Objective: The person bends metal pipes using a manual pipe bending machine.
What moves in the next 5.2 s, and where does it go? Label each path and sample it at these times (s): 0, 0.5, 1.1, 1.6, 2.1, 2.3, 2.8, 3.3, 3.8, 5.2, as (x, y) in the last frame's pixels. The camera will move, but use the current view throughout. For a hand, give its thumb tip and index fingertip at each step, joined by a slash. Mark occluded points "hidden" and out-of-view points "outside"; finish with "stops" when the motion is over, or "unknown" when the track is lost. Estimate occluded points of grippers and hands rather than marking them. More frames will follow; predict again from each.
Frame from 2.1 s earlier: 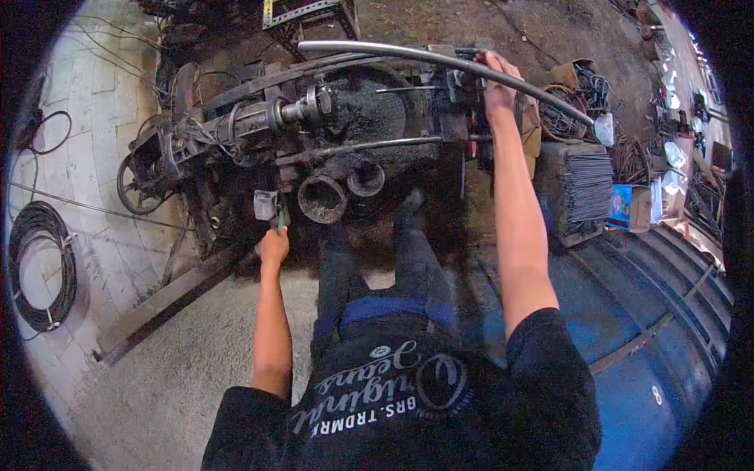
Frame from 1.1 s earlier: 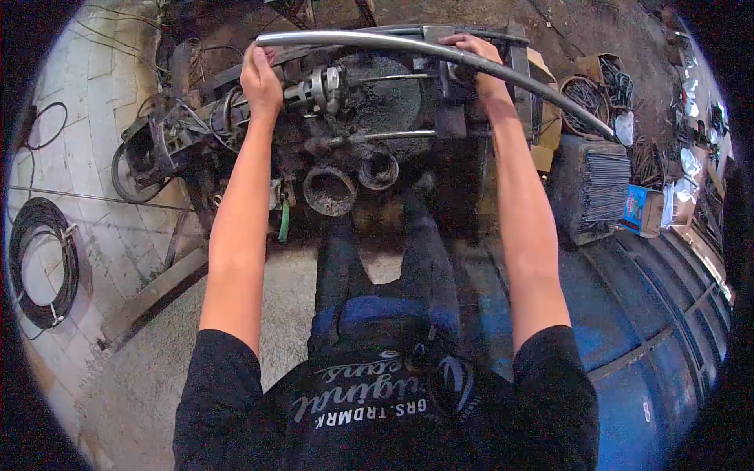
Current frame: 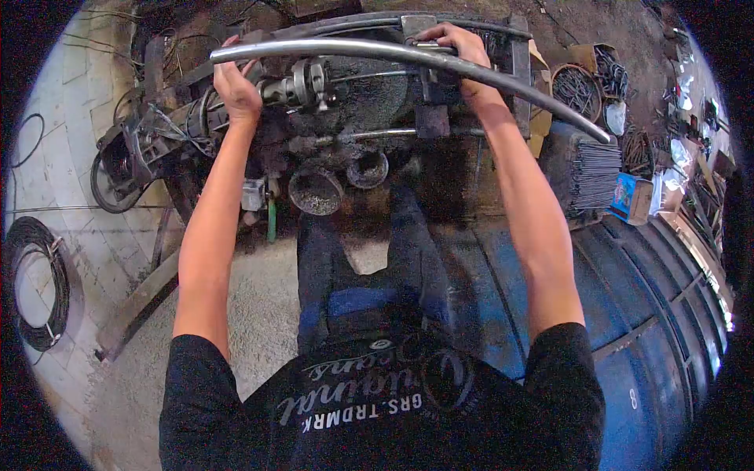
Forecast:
long curved metal pipe: (422, 57) (418, 62) (414, 59) (412, 62) (412, 61) (412, 62) (411, 61) (409, 62) (404, 58) (460, 86)
left hand: (223, 56)/(236, 37) (228, 52)/(241, 36) (228, 52)/(240, 35) (229, 53)/(241, 36) (230, 51)/(241, 36) (231, 52)/(242, 36) (230, 52)/(241, 36) (228, 51)/(240, 35) (232, 50)/(241, 34) (270, 239)/(266, 231)
right hand: (439, 43)/(420, 40) (437, 46)/(418, 41) (442, 41)/(426, 44) (434, 39)/(426, 45) (432, 38)/(429, 49) (433, 39)/(427, 47) (436, 36)/(418, 38) (436, 37)/(423, 46) (434, 37)/(415, 40) (471, 92)/(485, 65)

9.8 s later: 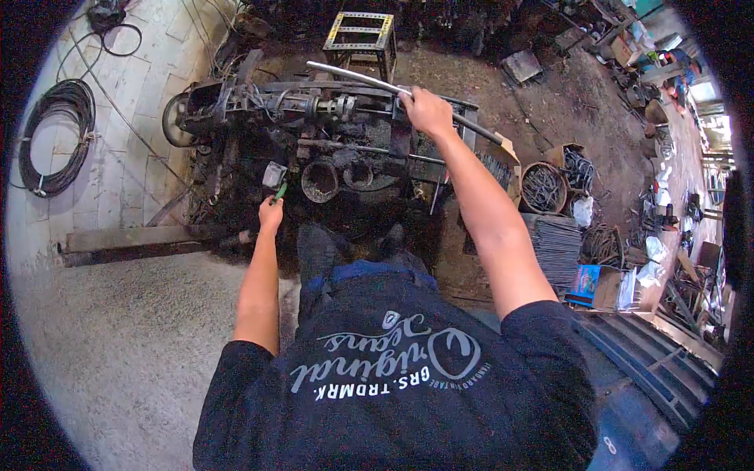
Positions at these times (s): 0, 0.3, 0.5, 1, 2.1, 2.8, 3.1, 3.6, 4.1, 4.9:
right hand: (403, 95)/(415, 96) (402, 95)/(415, 95) (400, 95)/(414, 93) (403, 92)/(416, 89) (399, 91)/(412, 88) (406, 85)/(415, 89) (411, 83)/(418, 86) (410, 85)/(418, 91) (408, 84)/(421, 80) (406, 84)/(420, 88)

